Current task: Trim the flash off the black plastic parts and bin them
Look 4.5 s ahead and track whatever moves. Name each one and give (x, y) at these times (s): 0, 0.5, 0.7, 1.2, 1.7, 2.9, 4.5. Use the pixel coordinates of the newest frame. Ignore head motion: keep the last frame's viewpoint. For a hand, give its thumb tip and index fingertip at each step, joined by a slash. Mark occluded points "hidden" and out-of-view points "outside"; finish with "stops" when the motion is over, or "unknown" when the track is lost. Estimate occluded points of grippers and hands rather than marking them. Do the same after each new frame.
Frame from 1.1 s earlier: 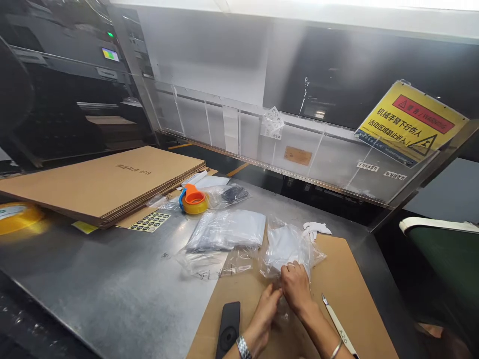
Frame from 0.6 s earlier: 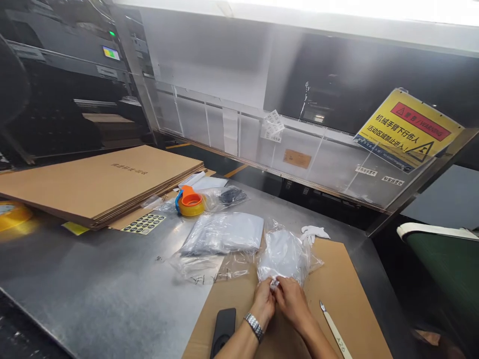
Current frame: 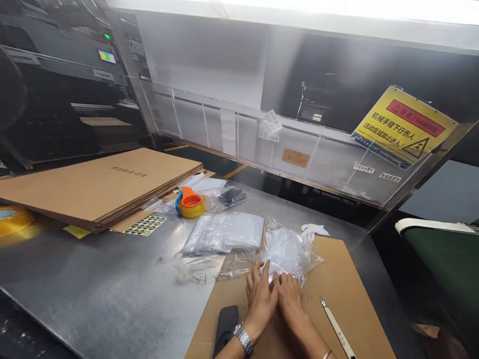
black plastic part: (226, 330) (226, 330) (226, 330) (226, 330) (235, 330) outside outside
left hand: (273, 285)/(270, 263) (263, 251)/(263, 253) (261, 259)/(262, 253) (239, 284)/(241, 270) (237, 341)/(234, 317) outside outside
right hand: (275, 286)/(276, 276) (277, 291)/(276, 279) (284, 291)/(277, 274) (301, 305)/(296, 284) outside/(299, 353) outside unknown

